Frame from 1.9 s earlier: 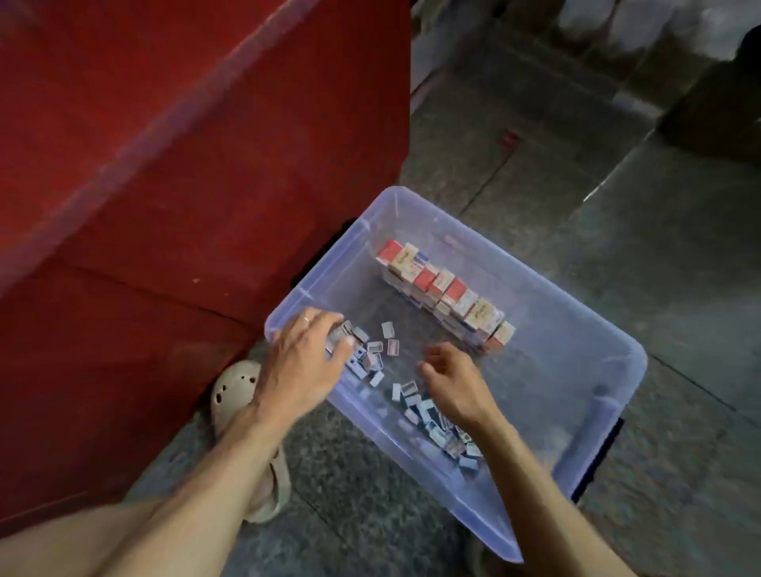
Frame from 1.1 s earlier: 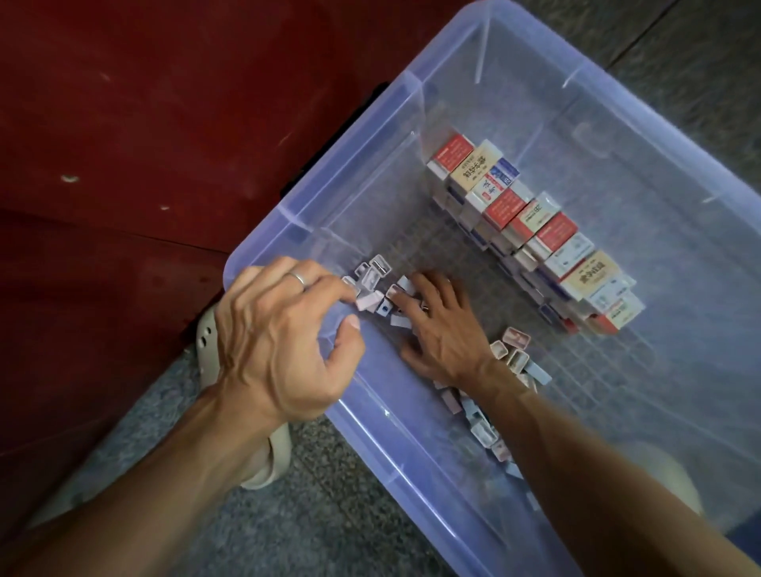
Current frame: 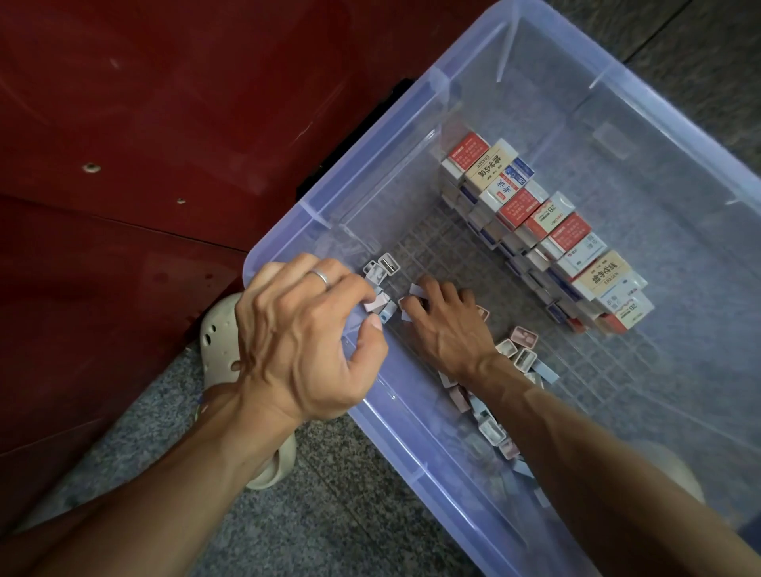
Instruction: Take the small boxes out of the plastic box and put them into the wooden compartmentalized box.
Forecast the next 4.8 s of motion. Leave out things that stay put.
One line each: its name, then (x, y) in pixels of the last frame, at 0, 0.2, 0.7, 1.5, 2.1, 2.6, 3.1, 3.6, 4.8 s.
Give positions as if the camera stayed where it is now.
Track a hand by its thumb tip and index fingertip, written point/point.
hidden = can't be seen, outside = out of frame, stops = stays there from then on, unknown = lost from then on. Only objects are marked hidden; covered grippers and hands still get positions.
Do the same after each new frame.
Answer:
first handful of small pencil sharpeners: (414, 301) (413, 288) (448, 290) hidden hidden hidden hidden hidden hidden
right hand: (416, 312)/(420, 303) (417, 305)/(417, 296) (437, 267)/(436, 285) unknown

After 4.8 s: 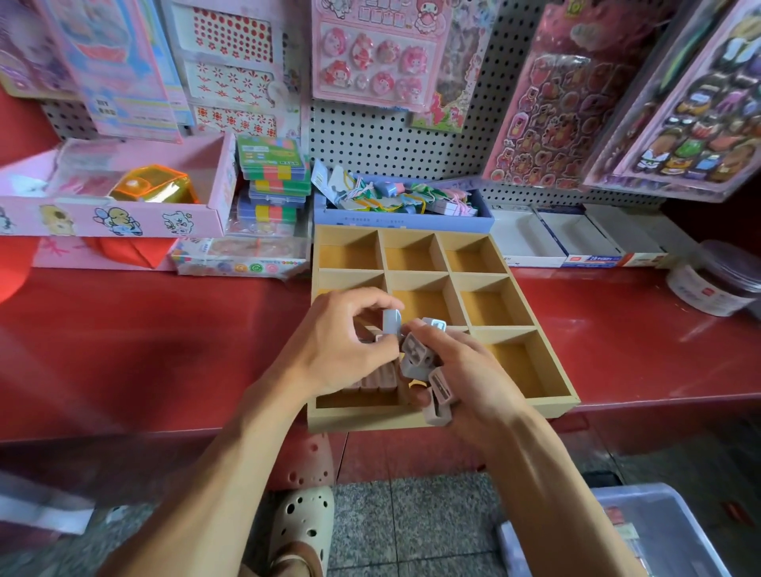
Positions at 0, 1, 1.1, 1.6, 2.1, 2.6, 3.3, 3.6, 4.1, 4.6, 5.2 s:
first handful of small pencil sharpeners: (426, 364) (449, 367) (448, 366) (437, 368) (449, 370) (449, 371) (434, 366) (438, 365) (439, 364) (433, 360) (447, 361)
small blue pencil sharpener: (391, 321) (369, 346) stops
small pale blue pencil sharpener: hidden hidden hidden (417, 338) (349, 351) (343, 351) hidden hidden hidden hidden (348, 346)
small blue pencil sharpener: hidden hidden hidden hidden hidden hidden (419, 354) (417, 351) (401, 335) (362, 318) (329, 353)
left hand: (393, 337)/(405, 317) (372, 354)/(372, 337) (370, 353)/(373, 335) (430, 357)/(422, 341) (351, 365)/(361, 342) (348, 364)/(359, 337) (421, 362)/(406, 339) (423, 363)/(428, 338) (391, 320)/(404, 324) (364, 341)/(363, 317) (329, 371)/(340, 340)
right hand: (405, 321)/(391, 337) (434, 326)/(422, 345) (432, 325)/(421, 345) (421, 315)/(396, 333) (441, 359)/(421, 335) (436, 353)/(421, 332) (412, 339)/(404, 326) (413, 338)/(406, 332) (406, 329)/(395, 354) (403, 321)/(389, 336) (424, 321)/(411, 324)

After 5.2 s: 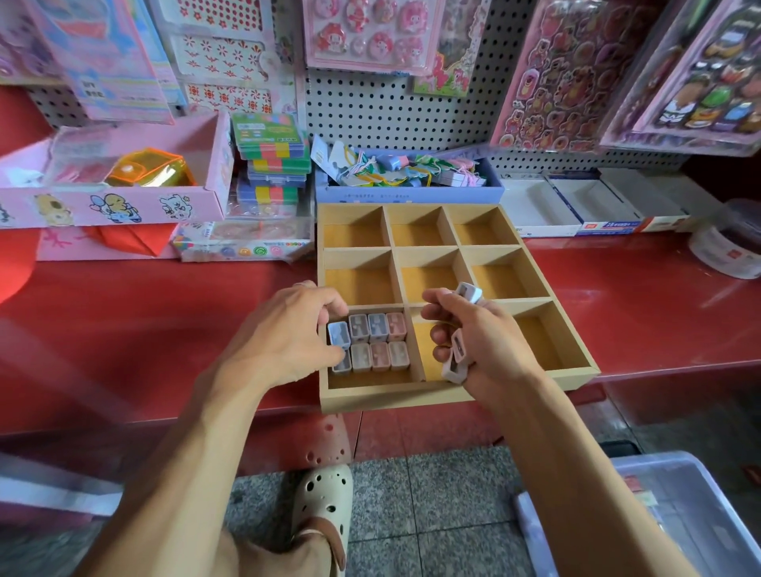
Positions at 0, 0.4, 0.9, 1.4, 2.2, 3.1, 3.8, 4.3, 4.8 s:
first handful of small pencil sharpeners: (460, 337) (459, 338) (469, 318) (454, 313) (466, 304) (476, 345) hidden hidden hidden
small white pencil sharpener: hidden hidden (439, 330) (418, 313) (395, 327) (400, 347) stops
small blue pencil sharpener: hidden hidden hidden hidden (466, 302) (474, 344) (414, 324) (382, 348) (381, 346)
small pink pencil sharpener: hidden hidden hidden hidden hidden hidden (494, 370) (462, 323) (457, 326)
left hand: (339, 351)/(350, 320) (336, 334)/(349, 322) (448, 345)/(427, 361) (402, 321)/(408, 311) (402, 353)/(398, 323) (408, 355)/(412, 326) (411, 341)/(417, 318) (382, 357)/(388, 339) (396, 353)/(391, 327)
right hand: (435, 296)/(422, 300) (435, 296)/(422, 299) (467, 270)/(455, 274) (430, 287)/(435, 332) (441, 304)/(434, 327) (467, 339)/(463, 339) (476, 313)/(459, 321) (453, 330)/(453, 304) (444, 322)/(446, 325)

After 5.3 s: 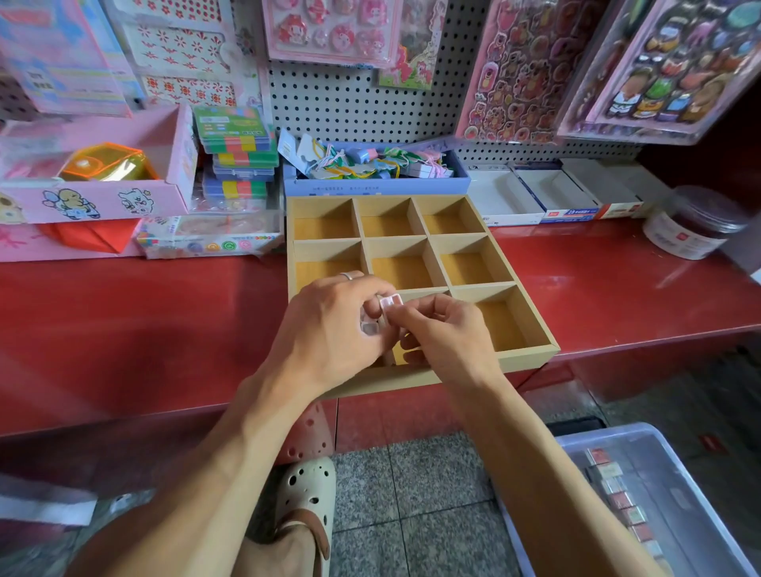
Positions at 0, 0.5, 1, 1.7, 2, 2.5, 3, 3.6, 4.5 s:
second handful of small pencil sharpeners: hidden hidden hidden hidden hidden hidden hidden (550, 554) (530, 520)
small pink pencil sharpener: (391, 306) (327, 335) (333, 342) (352, 368) hidden hidden hidden hidden hidden
left hand: (400, 323)/(396, 302) (329, 345)/(331, 329) (347, 353)/(312, 351) (466, 455)/(473, 442) (552, 551)/(563, 554) (651, 558)/(647, 546) (590, 501)/(571, 482) (588, 502)/(571, 486) (580, 498)/(569, 484)
right hand: (389, 306)/(398, 321) (479, 337)/(469, 344) (526, 379)/(513, 375) (681, 490)/(671, 481) outside outside outside (537, 560)/(562, 544) (522, 526)/(527, 505)

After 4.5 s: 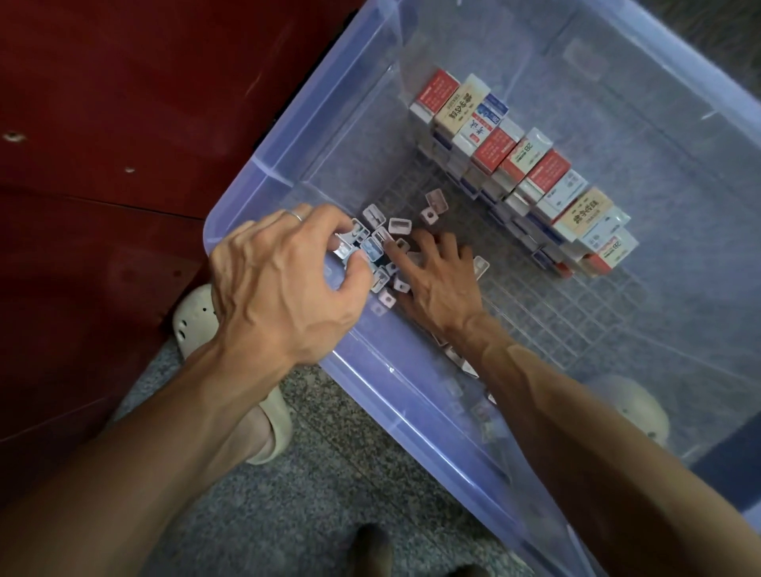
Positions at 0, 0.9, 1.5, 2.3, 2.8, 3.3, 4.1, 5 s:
second handful of small pencil sharpeners: (404, 264) (402, 261) (441, 293) hidden hidden hidden hidden hidden
right hand: (392, 283)/(397, 245) (409, 256)/(405, 234) (427, 269)/(436, 272) unknown

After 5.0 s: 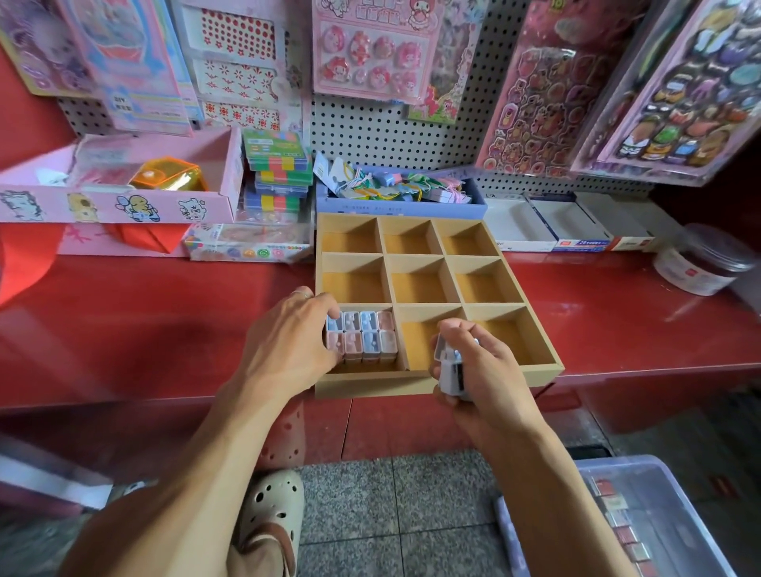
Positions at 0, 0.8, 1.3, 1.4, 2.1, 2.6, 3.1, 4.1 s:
second handful of small pencil sharpeners: (451, 368) (431, 342) (432, 357) (434, 359) (468, 364) (445, 351) (442, 349) (456, 346)
small blue pencil sharpener: hidden (419, 334) (402, 315) (406, 318) (386, 313) stops
small pale blue pencil sharpener: hidden hidden hidden hidden hidden (434, 330) (419, 310) (370, 312)
left hand: (343, 344)/(340, 313) (421, 348)/(430, 330) (401, 336)/(399, 317) (407, 337)/(406, 315) (388, 324)/(398, 305) (439, 347)/(443, 310) (415, 331)/(417, 308) (376, 324)/(382, 301)
right hand: (437, 326)/(441, 335) (422, 307)/(417, 308) (418, 316)/(410, 334) (420, 318)/(412, 336) (458, 329)/(440, 326) (436, 315)/(424, 326) (431, 314)/(414, 326) (438, 315)/(436, 321)

